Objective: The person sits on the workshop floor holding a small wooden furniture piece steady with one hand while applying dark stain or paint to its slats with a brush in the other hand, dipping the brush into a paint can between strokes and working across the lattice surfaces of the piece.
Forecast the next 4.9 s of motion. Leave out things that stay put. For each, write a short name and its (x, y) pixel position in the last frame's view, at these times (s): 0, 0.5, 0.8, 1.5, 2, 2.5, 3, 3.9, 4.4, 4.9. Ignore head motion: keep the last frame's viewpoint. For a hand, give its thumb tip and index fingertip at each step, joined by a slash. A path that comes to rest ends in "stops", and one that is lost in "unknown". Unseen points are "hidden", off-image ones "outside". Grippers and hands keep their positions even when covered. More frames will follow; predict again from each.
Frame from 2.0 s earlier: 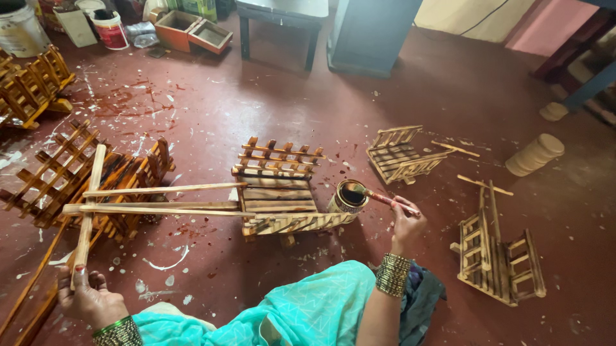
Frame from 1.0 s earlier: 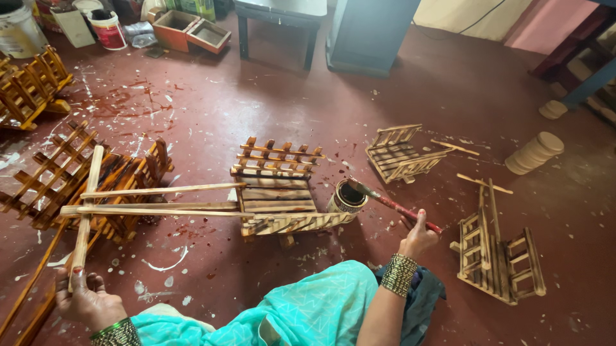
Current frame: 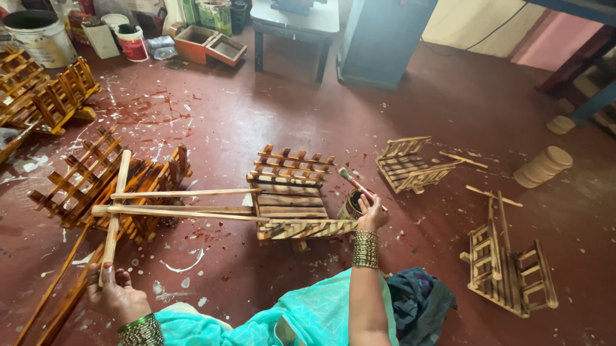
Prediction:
red-handled paintbrush: (362, 189) (338, 185) (339, 188) (349, 182) (348, 182) (347, 182) (342, 180) (332, 173) (336, 175) (327, 168)
right hand: (379, 192)/(377, 194) (350, 186)/(349, 186) (357, 192)/(356, 191) (352, 186)/(353, 181) (353, 184)/(354, 179) (352, 184)/(353, 178) (350, 184)/(352, 178) (339, 176)/(339, 171) (336, 177)/(334, 173) (337, 167)/(336, 163)

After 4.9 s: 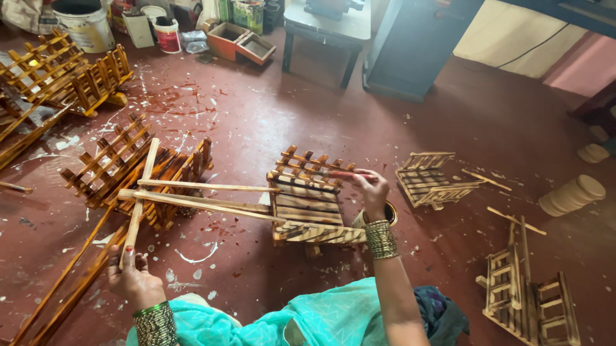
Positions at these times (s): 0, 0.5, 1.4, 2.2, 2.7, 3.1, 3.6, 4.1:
red-handled paintbrush: (346, 175) (374, 185) (352, 172) (315, 190) (330, 190) (329, 191) (293, 183) (302, 188)
right hand: (356, 174)/(356, 170) (380, 181)/(384, 179) (361, 171)/(363, 167) (333, 216)/(323, 208) (345, 217)/(337, 209) (343, 215)/(334, 206) (321, 213)/(307, 205) (315, 205)/(310, 195)

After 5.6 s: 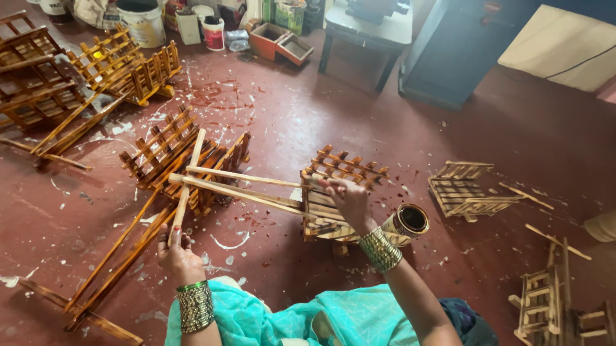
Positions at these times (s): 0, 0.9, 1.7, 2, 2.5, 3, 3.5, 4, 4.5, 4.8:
red-handled paintbrush: (325, 184) (319, 176) (315, 173) (310, 173) (314, 174) (328, 177) (327, 184) (337, 187) (346, 188) (335, 184)
right hand: (328, 187)/(332, 181) (321, 185)/(319, 177) (322, 178)/(307, 175) (315, 178)/(303, 176) (322, 175)/(305, 170) (331, 183)/(326, 181) (340, 206)/(331, 203) (350, 204)/(337, 201) (356, 199)/(350, 193) (349, 203)/(343, 198)

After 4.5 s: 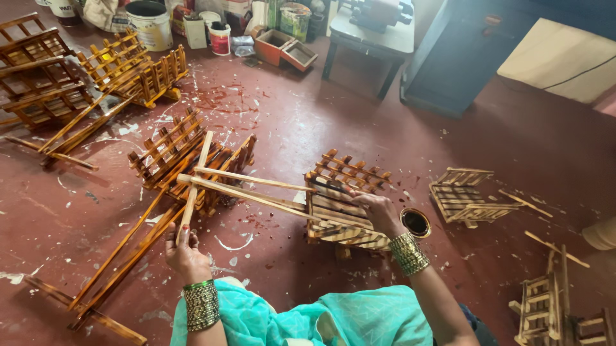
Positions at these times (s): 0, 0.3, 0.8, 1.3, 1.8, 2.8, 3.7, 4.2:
red-handled paintbrush: (348, 192) (339, 188) (335, 190) (351, 189) (361, 196) (346, 199) (328, 194) (333, 195)
right hand: (358, 204)/(353, 197) (352, 207)/(345, 201) (357, 216)/(344, 209) (360, 194)/(363, 186) (375, 199)/(375, 195) (352, 205)/(354, 196) (332, 202)/(337, 194) (335, 199)/(337, 191)

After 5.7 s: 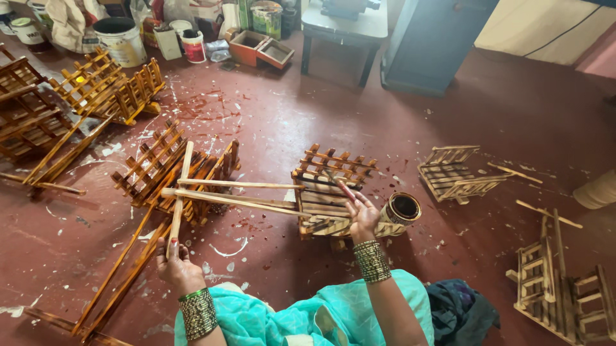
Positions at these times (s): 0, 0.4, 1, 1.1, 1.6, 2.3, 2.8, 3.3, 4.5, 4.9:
red-handled paintbrush: (345, 188) (342, 191) (347, 187) (346, 186) (335, 185) (358, 193) (421, 212) (415, 210) stops
left hand: (172, 238)/(160, 238) (171, 239)/(159, 238) (169, 241)/(158, 239) (170, 241)/(158, 238) (170, 240)/(158, 238) (168, 241)/(157, 239) (159, 242)/(148, 241) stops
right hand: (358, 195)/(356, 188) (351, 198)/(350, 191) (355, 196)/(354, 187) (351, 195)/(350, 186) (347, 192)/(344, 185) (372, 200)/(371, 191) (427, 215)/(427, 203) (413, 202)/(421, 198) (410, 208)/(413, 207) (417, 210)/(417, 211)

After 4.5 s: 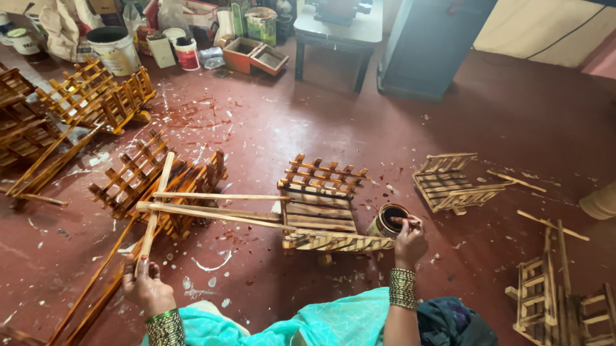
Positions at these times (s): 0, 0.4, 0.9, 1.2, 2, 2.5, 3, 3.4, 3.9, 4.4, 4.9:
red-handled paintbrush: (402, 221) (406, 223) (425, 228) (429, 229) stops
right hand: (405, 218)/(408, 218) (412, 220)/(412, 221) (440, 231)/(440, 226) (451, 235)/(451, 231) (458, 239)/(458, 234) (452, 239)/(452, 234) stops

